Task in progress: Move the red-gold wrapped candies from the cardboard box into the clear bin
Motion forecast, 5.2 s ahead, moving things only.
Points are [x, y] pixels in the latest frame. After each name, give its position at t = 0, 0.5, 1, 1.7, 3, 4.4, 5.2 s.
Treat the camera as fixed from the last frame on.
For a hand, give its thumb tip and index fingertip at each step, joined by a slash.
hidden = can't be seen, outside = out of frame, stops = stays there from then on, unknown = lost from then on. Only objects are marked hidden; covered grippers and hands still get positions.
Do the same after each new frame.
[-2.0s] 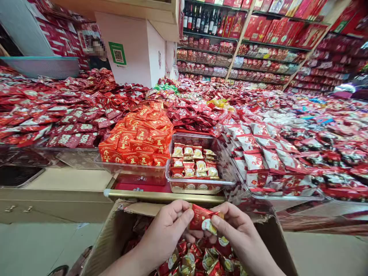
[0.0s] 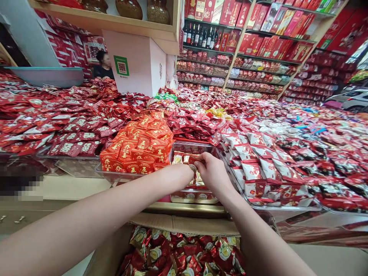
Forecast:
right hand: [197, 163]/[196, 163] [203, 167]/[201, 169] [201, 166]/[197, 168] [185, 175]/[182, 175] [186, 171]/[188, 169] [217, 218]/[206, 219] outside

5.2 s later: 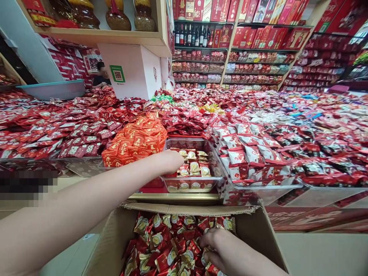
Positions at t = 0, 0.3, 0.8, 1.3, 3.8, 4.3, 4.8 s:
red-gold wrapped candy: hidden hidden [178, 247] [181, 216] hidden hidden hidden
left hand: [175, 167]/[176, 169] [181, 159]/[186, 157] [165, 227]/[170, 198] [179, 223]/[178, 196] unknown
right hand: [210, 254]/[206, 255] [189, 275]/[185, 259] [183, 233]/[182, 235] [188, 216]/[192, 214] [184, 175]/[182, 166] [185, 169]/[185, 168] [183, 166]/[185, 168]

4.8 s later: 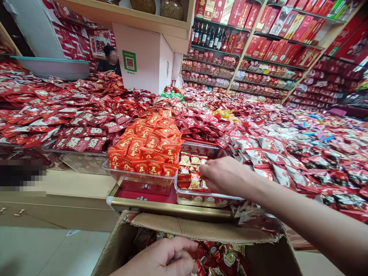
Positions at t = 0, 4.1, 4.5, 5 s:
red-gold wrapped candy: hidden hidden outside [216, 259]
left hand: [199, 264]/[202, 250] outside outside/[208, 259] outside/[229, 254]
right hand: [207, 178]/[208, 181] outside outside [227, 258]/[229, 266]

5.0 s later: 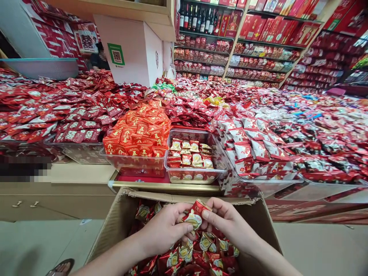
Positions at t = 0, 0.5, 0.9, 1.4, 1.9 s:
red-gold wrapped candy: [195, 215] [190, 148] hidden hidden hidden
left hand: [197, 230]/[207, 212] [176, 148]/[185, 141] [172, 149]/[181, 144] [182, 161]/[188, 163] [181, 164]/[188, 167]
right hand: [202, 212]/[206, 219] [196, 151]/[195, 152] [190, 161]/[189, 161] [199, 159]/[193, 162] [197, 163]/[188, 162]

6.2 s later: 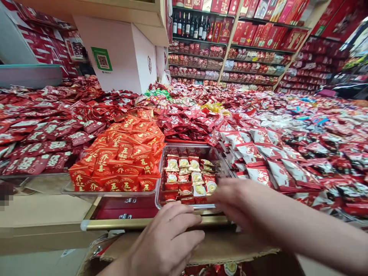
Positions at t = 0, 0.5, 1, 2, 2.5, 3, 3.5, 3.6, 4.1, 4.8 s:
red-gold wrapped candy: hidden hidden hidden hidden hidden hidden outside outside outside [197, 183]
left hand: [192, 244]/[209, 239] [191, 250]/[194, 251] [186, 253]/[190, 253] [189, 251]/[193, 254] [181, 259]/[194, 259] [184, 263]/[196, 260] outside outside outside [189, 187]/[198, 181]

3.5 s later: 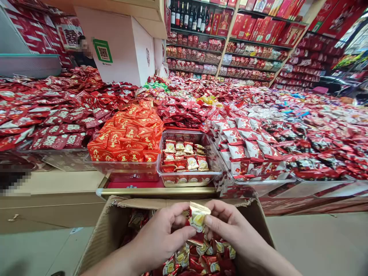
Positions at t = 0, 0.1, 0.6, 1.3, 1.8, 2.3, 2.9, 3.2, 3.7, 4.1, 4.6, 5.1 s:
red-gold wrapped candy: [198, 220] [196, 220] [193, 220] [189, 159] [190, 162] hidden hidden hidden hidden hidden hidden hidden
red-gold wrapped candy: hidden hidden hidden hidden hidden hidden hidden hidden hidden hidden [205, 197] [197, 154]
left hand: [196, 231]/[201, 213] [193, 229]/[199, 214] [183, 225]/[196, 207] [181, 161]/[189, 157] [184, 165]/[188, 170] [187, 167]/[186, 174] [183, 161]/[192, 153] [180, 160]/[190, 151] [181, 162]/[190, 157] [181, 162]/[190, 158] [182, 162]/[191, 159] [180, 162]/[186, 161]
right hand: [203, 217]/[204, 222] [202, 216]/[203, 222] [197, 226]/[196, 222] [199, 162]/[194, 161] [201, 168]/[199, 169] [217, 229]/[203, 238] [207, 258]/[200, 250] [203, 258]/[202, 247] [202, 258]/[198, 248] [205, 256]/[204, 255] [207, 183]/[210, 189] [203, 148]/[202, 150]

